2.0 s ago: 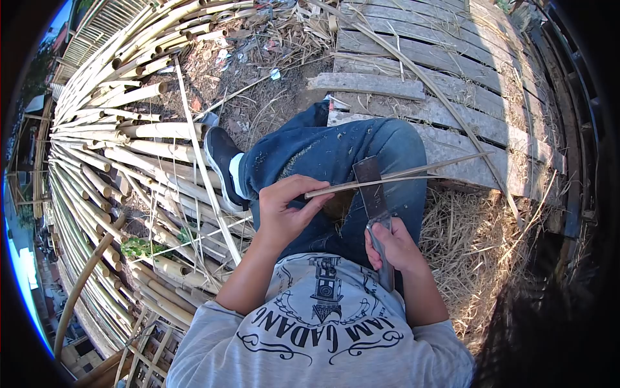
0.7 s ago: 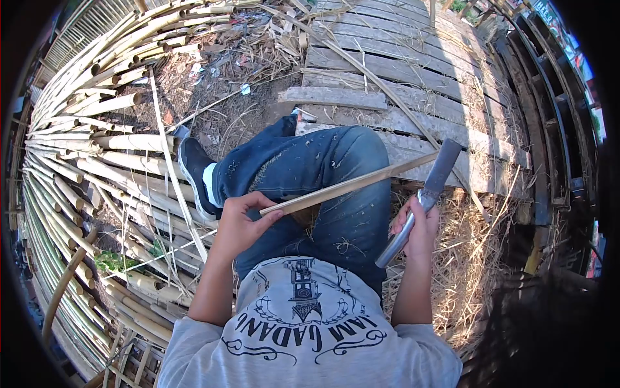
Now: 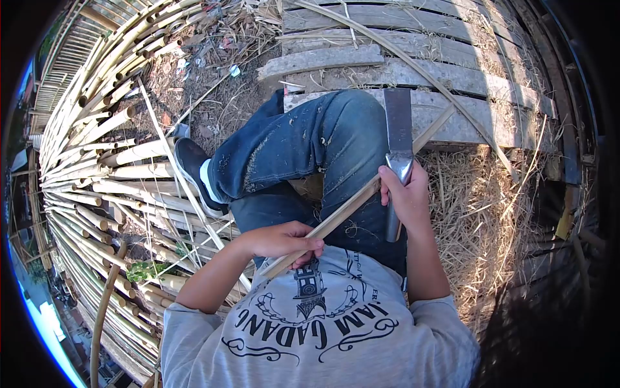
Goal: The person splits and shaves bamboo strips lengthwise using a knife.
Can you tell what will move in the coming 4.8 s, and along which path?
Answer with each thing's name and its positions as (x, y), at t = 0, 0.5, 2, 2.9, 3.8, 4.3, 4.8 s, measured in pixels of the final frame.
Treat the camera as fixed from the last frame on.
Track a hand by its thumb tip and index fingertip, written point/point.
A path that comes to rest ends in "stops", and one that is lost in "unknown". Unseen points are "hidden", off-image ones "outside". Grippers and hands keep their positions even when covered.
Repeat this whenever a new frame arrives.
knife with metal handle: (399, 160) (386, 169) (388, 150) (424, 87) (403, 121) (378, 127) (394, 136)
flat bamboo strip: (360, 197) (371, 148) (388, 105) (387, 107) (382, 109) (378, 101) (393, 100)
left hand: (323, 244)/(316, 256) (333, 233)/(315, 224) (355, 186)/(356, 182) (351, 189)/(348, 190) (347, 183)/(343, 197) (353, 173)/(343, 186) (359, 174)/(354, 187)
right hand: (381, 167)/(386, 171) (381, 189)/(388, 178) (402, 163)/(404, 149) (432, 113)/(437, 104) (404, 110)/(420, 105) (396, 125)/(399, 117) (412, 134)/(412, 131)

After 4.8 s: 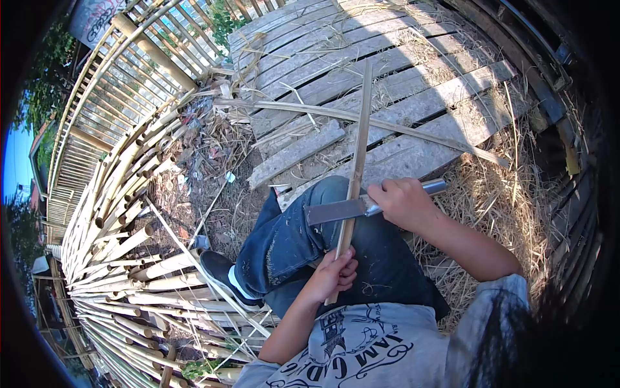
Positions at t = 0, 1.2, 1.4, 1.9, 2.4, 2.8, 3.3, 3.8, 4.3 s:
knife with metal handle: (368, 205) (366, 214) (387, 168) (380, 192) (378, 198) (372, 218) (376, 211) (400, 185) (371, 205)
flat bamboo strip: (356, 177) (350, 189) (350, 193) (354, 201) (360, 207) (356, 207) (357, 210) (355, 197) (356, 200)
left hand: (350, 248)/(350, 259) (340, 267)/(338, 277) (340, 268)/(338, 279) (340, 271)/(340, 281) (342, 278)/(339, 289) (331, 287)/(329, 294) (334, 276)/(331, 297) (337, 264)/(337, 284) (338, 266)/(334, 283)
right hand: (383, 195)/(382, 193) (383, 204)/(381, 201) (400, 181)/(398, 173) (390, 185)/(390, 181) (389, 201)/(384, 196) (387, 221)/(384, 210) (390, 229)/(385, 216) (383, 220)/(391, 194) (392, 214)/(399, 207)

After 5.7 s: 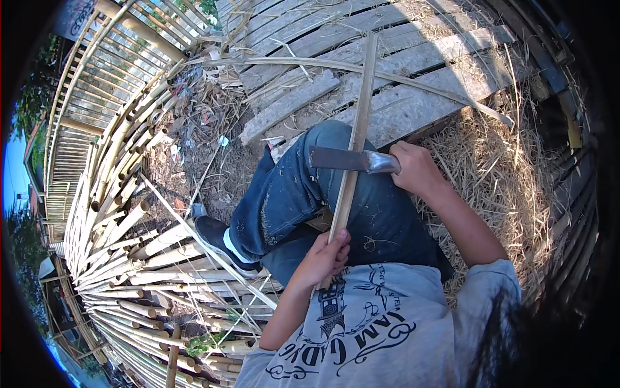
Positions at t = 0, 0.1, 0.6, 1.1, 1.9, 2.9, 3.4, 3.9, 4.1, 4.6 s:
knife with metal handle: (366, 161) (365, 159) (362, 180) (363, 173) (367, 174) (371, 162) (389, 133) (408, 129) (408, 141) (372, 153)
flat bamboo strip: (353, 160) (353, 158) (348, 178) (336, 197) (350, 182) (339, 235) (313, 279) (316, 211) (333, 164) (362, 169)
left hand: (345, 229)/(343, 249) (341, 227)/(339, 247) (329, 261)/(330, 277) (315, 287)/(315, 302) (325, 265)/(327, 278) (308, 322)/(314, 324) (283, 358)/(285, 364) (279, 311)/(285, 317) (307, 259)/(309, 262) (330, 255)/(328, 271)
right hand: (392, 163)/(393, 157) (392, 164)/(393, 157) (385, 175)/(390, 167) (385, 172)/(387, 164) (391, 167)/(394, 165) (385, 168)/(389, 161) (390, 163)/(396, 159) (393, 156)/(398, 164) (400, 164)/(410, 166) (376, 168)/(387, 165)

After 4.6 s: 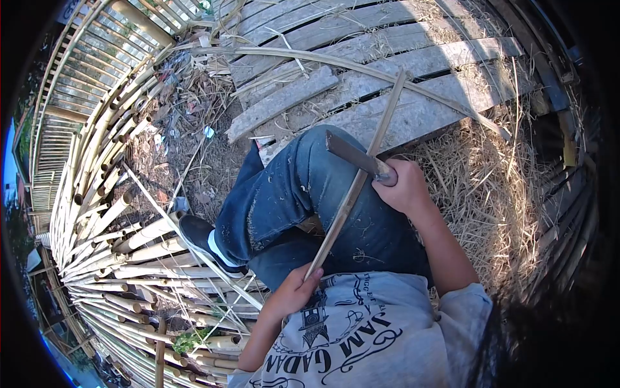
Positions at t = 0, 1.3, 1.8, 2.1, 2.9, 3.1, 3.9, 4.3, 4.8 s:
knife with metal handle: (370, 164) (373, 170) (360, 183) (362, 179) (362, 179) (390, 173) (411, 148) (381, 200) (385, 189)
flat bamboo strip: (358, 179) (332, 222) (339, 206) (324, 231) (327, 232) (339, 227) (341, 225) (339, 224) (360, 173)
left hand: (321, 268)/(318, 283) (287, 310)/(287, 322) (300, 301)/(297, 315) (287, 326)/(292, 329) (293, 320)/(297, 323) (296, 306)/(300, 318) (299, 303)/(303, 312) (294, 309)/(297, 318) (319, 261)/(311, 280)
right hand: (374, 180)/(385, 177) (379, 186)/(385, 189) (377, 191)/(383, 189) (378, 191)/(382, 188) (379, 193)/(385, 187) (403, 188)/(411, 182) (418, 167)/(424, 166) (403, 202)/(406, 195) (403, 196)/(411, 192)

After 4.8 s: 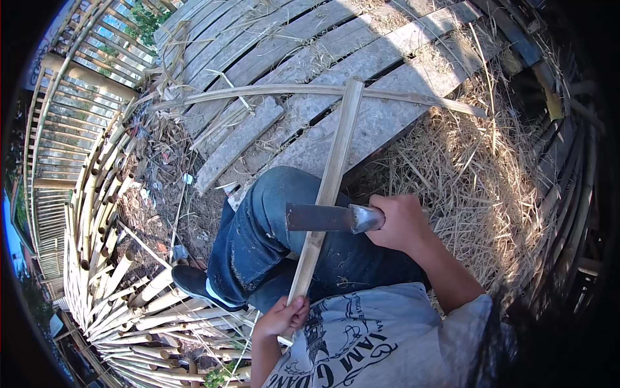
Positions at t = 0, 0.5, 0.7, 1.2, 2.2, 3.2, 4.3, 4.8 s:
knife with metal handle: (347, 218) (378, 122) (350, 201) (406, 102) (339, 195) (368, 161) (349, 213) (345, 235)
flat bamboo strip: (325, 202) (328, 214) (318, 212) (310, 224) (306, 221) (327, 221) (325, 208) (327, 214)
left hand: (301, 297)/(298, 314) (303, 315)/(302, 327) (295, 312)/(297, 326) (301, 325)/(302, 334) (306, 322)/(305, 331) (318, 314)/(318, 324) (309, 303)/(307, 310) (309, 306)/(306, 311)
right hand: (367, 222)/(377, 215) (387, 142)/(394, 142) (365, 203)/(373, 198) (400, 120)/(409, 130) (364, 194)/(367, 185) (385, 170)/(389, 167) (350, 236)/(378, 215) (348, 253)/(379, 222)

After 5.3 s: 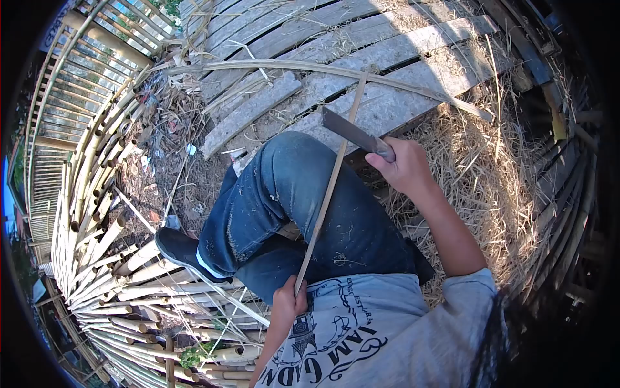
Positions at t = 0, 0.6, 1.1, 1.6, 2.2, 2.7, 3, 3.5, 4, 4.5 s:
knife with metal handle: (368, 143) (351, 174) (364, 136) (348, 188) (382, 166) (396, 128) (377, 157) (368, 196) (374, 177) (357, 199)
left hand: (303, 281)/(300, 286) (305, 286)/(302, 290) (302, 285)/(299, 292) (304, 280)/(301, 287) (295, 276)/(292, 278) stops
right hand: (360, 169)/(390, 160) (355, 187)/(383, 167) (363, 155)/(389, 141) (347, 209)/(370, 193) (394, 158)/(394, 194) (408, 134)/(402, 164) (391, 153)/(392, 184) (380, 192)/(391, 206) (378, 185)/(374, 208) (371, 204)/(369, 205)

